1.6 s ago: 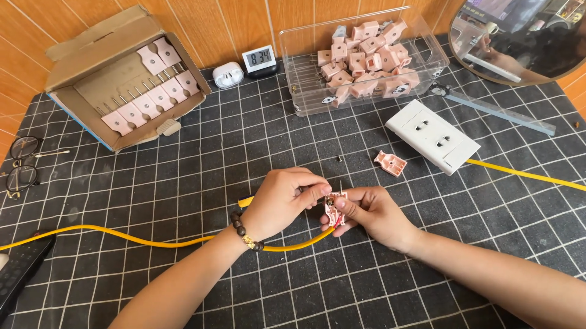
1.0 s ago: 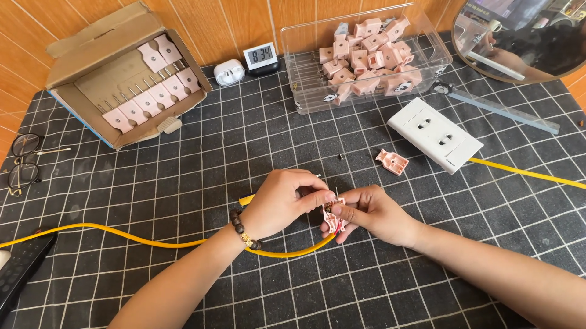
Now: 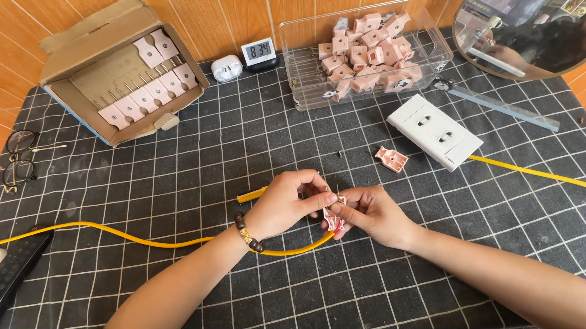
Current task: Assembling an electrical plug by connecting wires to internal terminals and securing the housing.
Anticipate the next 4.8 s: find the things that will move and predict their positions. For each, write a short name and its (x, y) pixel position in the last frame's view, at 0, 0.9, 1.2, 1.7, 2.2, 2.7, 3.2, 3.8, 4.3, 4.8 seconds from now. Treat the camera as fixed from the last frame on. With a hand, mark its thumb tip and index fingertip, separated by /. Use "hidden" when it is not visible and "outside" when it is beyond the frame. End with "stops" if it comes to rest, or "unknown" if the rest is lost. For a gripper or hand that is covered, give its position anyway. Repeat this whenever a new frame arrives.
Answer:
pink plug body with metal prongs: (335, 214) (341, 201) (353, 183) (345, 190) (342, 202) (340, 205) (328, 211) (333, 214) (330, 207) (334, 207)
pink plug cover: (392, 159) (392, 159) (392, 159) (392, 159) (348, 181) (298, 207) (297, 212) (322, 216) (323, 208) (328, 208)
yellow plug cable: (165, 245) (166, 237) (178, 226) (173, 242) (169, 242) (165, 243) (146, 244) (156, 242) (157, 240) (159, 238)
left hand: (334, 197)/(331, 195) (333, 193)/(326, 190) (329, 211)/(335, 202) (356, 213)/(341, 214) (395, 163)/(403, 158) (296, 204)/(306, 186) (297, 226)/(301, 203) (327, 233)/(329, 212) (322, 225)/(328, 207) (326, 228)/(334, 213)
right hand: (328, 208)/(320, 214) (332, 194)/(326, 198) (356, 176)/(342, 185) (344, 189)/(338, 197) (333, 193)/(324, 195) (333, 200)/(323, 197) (321, 205)/(313, 202) (320, 209)/(315, 208) (322, 218)/(310, 206) (318, 219)/(315, 199)

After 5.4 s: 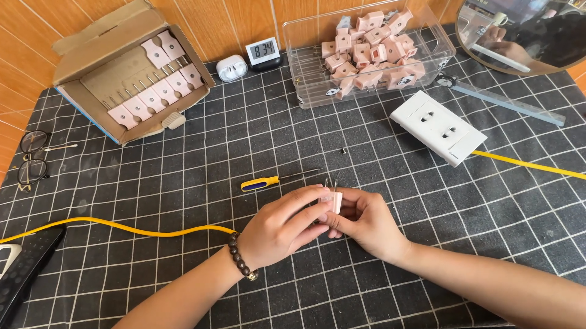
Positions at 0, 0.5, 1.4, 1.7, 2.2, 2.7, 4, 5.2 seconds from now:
pink plug body with metal prongs: (336, 203) (335, 201) (324, 226) (317, 279) (319, 291) (330, 219) (323, 217) (313, 209)
pink plug cover: (331, 202) (329, 201) (324, 224) (318, 283) (321, 295) (329, 219) (321, 220) (312, 211)
left hand: (327, 223)/(336, 206) (324, 221)/(333, 207) (307, 189)/(313, 182) (341, 170)/(349, 151) (298, 219)/(314, 203) (305, 208)/(307, 206) (321, 229)/(325, 208) (313, 214)/(314, 195)
right hand: (317, 219)/(318, 195) (319, 216)/(317, 197) (316, 239)/(308, 219) (325, 283)/(303, 262) (323, 290)/(308, 271) (321, 240)/(315, 224) (320, 236)/(320, 192) (353, 202)/(359, 203)

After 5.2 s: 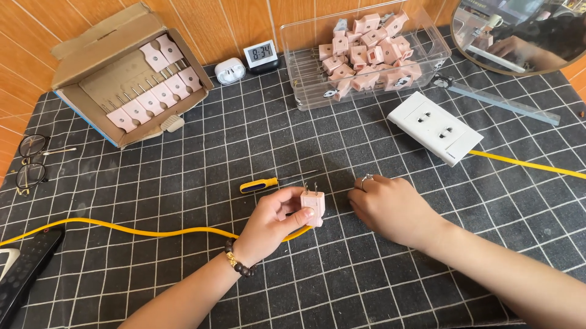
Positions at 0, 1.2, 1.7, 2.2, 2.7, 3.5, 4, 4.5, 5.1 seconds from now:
pink plug body with metal prongs: (313, 207) (334, 195) (342, 172) (341, 172) (342, 172) (339, 173) stops
pink plug cover: (312, 209) (333, 197) (342, 173) (340, 173) (340, 174) (336, 174) stops
yellow-handled screwdriver: (272, 182) (272, 182) (269, 168) (284, 204) (294, 199) (290, 198) (295, 197) (286, 199) (285, 198)
yellow plug cable: (160, 234) (163, 232) (168, 223) (172, 222) (175, 219) (174, 218) (171, 221) stops
left hand: (313, 213)/(314, 194) (277, 186)/(280, 166) (269, 177)/(267, 161) (283, 204)/(283, 197) (296, 203)/(293, 200) (287, 206)/(286, 195) (300, 214)/(298, 190) (286, 205)/(281, 205) (294, 211)/(287, 185)
right hand: (353, 200)/(359, 202) (326, 210)/(337, 201) (334, 182)/(342, 181) (340, 184)/(347, 182) (336, 187)/(346, 182) (335, 188)/(341, 181) stops

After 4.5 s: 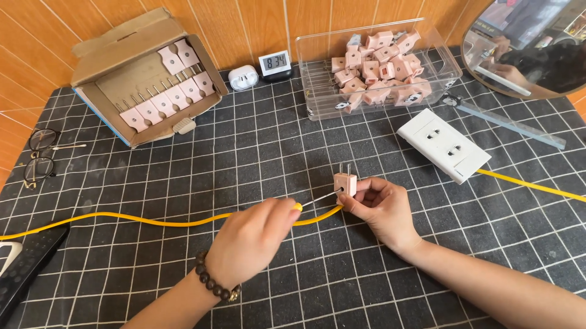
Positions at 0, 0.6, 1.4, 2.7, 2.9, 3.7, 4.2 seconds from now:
pink plug body with metal prongs: (345, 186) (343, 187) (341, 189) (334, 240) (328, 240) (305, 217) (320, 220)
pink plug cover: (342, 186) (341, 188) (338, 190) (336, 242) (330, 242) (307, 218) (322, 221)
yellow-handled screwdriver: (296, 208) (295, 208) (304, 209) (251, 178) stops
white power socket block: (444, 145) (444, 145) (444, 145) (444, 145) (444, 145) (335, 225) (335, 227)
yellow plug cable: (177, 224) (177, 224) (177, 224) (155, 229) (149, 229) (129, 241) (148, 248)
left hand: (296, 215)/(290, 215) (303, 221)/(298, 195) (309, 223)/(305, 220) (324, 249)/(330, 223) (321, 253)/(328, 233) (310, 226)/(309, 203) (319, 233)/(321, 214)
right hand: (342, 199)/(346, 195) (341, 202)/(346, 195) (339, 202)/(342, 196) (337, 237)/(339, 249) (338, 241)/(335, 229) (351, 259)/(340, 203) (347, 262)/(339, 205)

